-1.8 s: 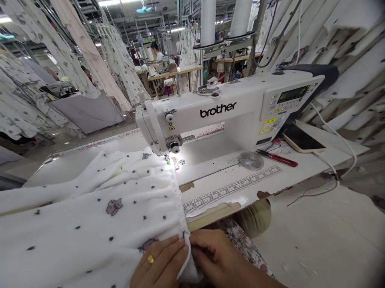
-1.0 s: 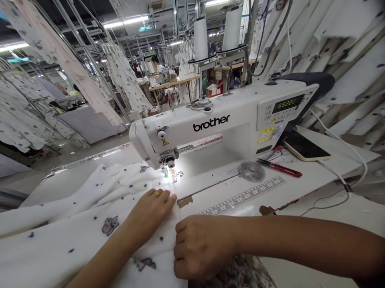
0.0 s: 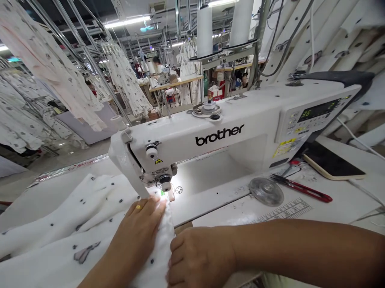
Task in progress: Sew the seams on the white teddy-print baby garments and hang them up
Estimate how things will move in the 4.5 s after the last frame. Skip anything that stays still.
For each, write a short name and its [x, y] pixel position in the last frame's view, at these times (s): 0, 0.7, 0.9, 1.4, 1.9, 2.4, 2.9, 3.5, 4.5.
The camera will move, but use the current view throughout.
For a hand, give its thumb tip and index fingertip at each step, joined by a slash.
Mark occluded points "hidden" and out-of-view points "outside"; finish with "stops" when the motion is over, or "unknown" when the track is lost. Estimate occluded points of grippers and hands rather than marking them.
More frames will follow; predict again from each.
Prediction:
white teddy-print baby garment: [84, 232] [77, 238] [75, 237] [75, 232] [72, 236] [70, 235] [73, 233] [79, 232] [73, 234]
left hand: [156, 215]/[168, 204] [153, 218]/[169, 204] [152, 215]/[167, 204] [156, 203]/[162, 197] [158, 222]/[162, 211] [157, 208]/[150, 223] [161, 216]/[169, 213] [161, 209]/[162, 216] [161, 216]/[169, 213]
right hand: outside/[182, 286] [171, 241]/[180, 245] [170, 231]/[177, 235] [169, 209]/[167, 215] [168, 208]/[166, 203] [175, 217]/[176, 217] [178, 223]/[183, 224] [178, 223]/[183, 224] [174, 216]/[177, 214]

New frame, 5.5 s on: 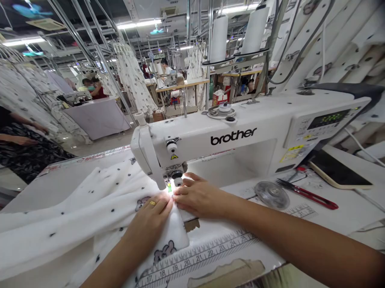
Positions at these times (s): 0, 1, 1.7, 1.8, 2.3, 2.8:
white teddy-print baby garment: [87, 216] [92, 219] [85, 221] [84, 223] [88, 218] [81, 223]
left hand: [162, 209]/[175, 200] [157, 220]/[163, 217] [157, 218]/[170, 213] [162, 218]/[172, 215] [165, 212]/[169, 210] [171, 213]/[176, 215]
right hand: [179, 205]/[178, 204] [185, 236]/[189, 232] [183, 235]/[179, 227] [183, 235]/[181, 230] [183, 212]/[177, 211] [182, 220]/[187, 220]

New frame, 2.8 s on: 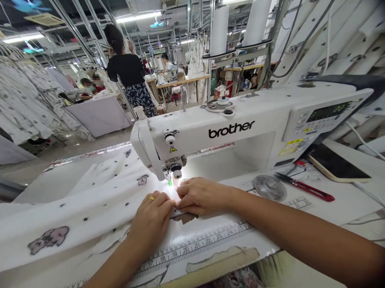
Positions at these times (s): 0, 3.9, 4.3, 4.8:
white teddy-print baby garment: [84, 210] [27, 33] stops
small teddy-print fabric piece: hidden outside outside [134, 216]
left hand: [170, 204]/[176, 207] outside unknown

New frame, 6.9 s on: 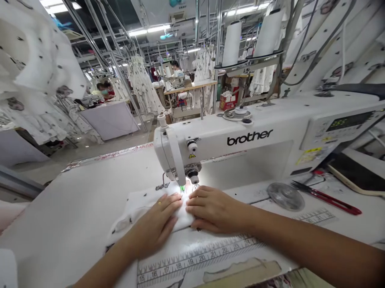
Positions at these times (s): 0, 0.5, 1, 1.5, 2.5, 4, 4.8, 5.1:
small teddy-print fabric piece: [147, 212] [151, 201] [150, 197] [145, 198] [142, 197] [119, 232] [125, 224] [125, 225]
left hand: [174, 218]/[185, 202] [174, 205]/[185, 191] [171, 204]/[185, 193] [172, 201]/[188, 193] [167, 197]/[183, 189] [174, 221]/[163, 221] [173, 216]/[182, 203] [174, 222]/[187, 209]
right hand: [191, 228]/[190, 216] [192, 217]/[187, 205] [193, 215]/[187, 204] [193, 208]/[187, 195] [192, 209]/[185, 193] [190, 224]/[186, 206] [193, 228]/[184, 214] [193, 227]/[193, 222]

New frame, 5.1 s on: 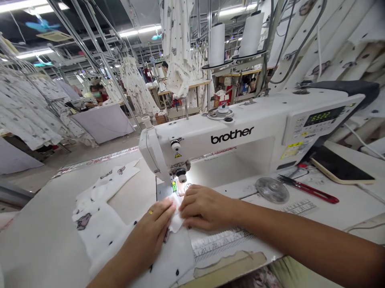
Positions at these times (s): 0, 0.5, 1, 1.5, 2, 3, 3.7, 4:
small teddy-print fabric piece: [114, 228] [114, 221] [116, 216] [114, 218] [115, 217] [112, 214] [110, 227] [143, 258]
left hand: [166, 221]/[178, 208] [165, 206]/[180, 196] [165, 206]/[180, 195] [165, 203]/[179, 194] [161, 203]/[176, 196] [157, 199]/[173, 189] [92, 230]/[87, 243] unknown
right hand: [183, 225]/[183, 220] [180, 207]/[178, 199] [181, 207]/[177, 198] [182, 206]/[177, 197] [181, 207]/[179, 198] [182, 206]/[179, 197] [179, 212]/[173, 204] [179, 243]/[164, 224]

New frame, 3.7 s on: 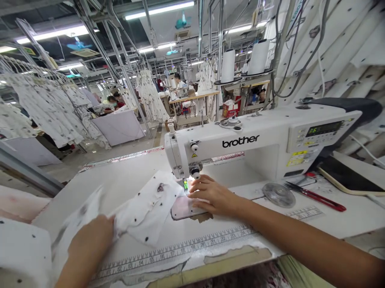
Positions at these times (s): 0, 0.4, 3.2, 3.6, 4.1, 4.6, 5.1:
small teddy-print fabric piece: [132, 214] [170, 230] outside [167, 252] [167, 252] hidden hidden
white teddy-print baby garment: [24, 254] [24, 254] hidden [54, 249] [92, 258] [109, 250] [134, 232]
right hand: [193, 205]/[187, 199] [193, 231]/[179, 214] [168, 227]/[169, 226] [144, 283]/[150, 256] outside/[140, 224] [155, 254]/[150, 222] [201, 216]/[184, 203]

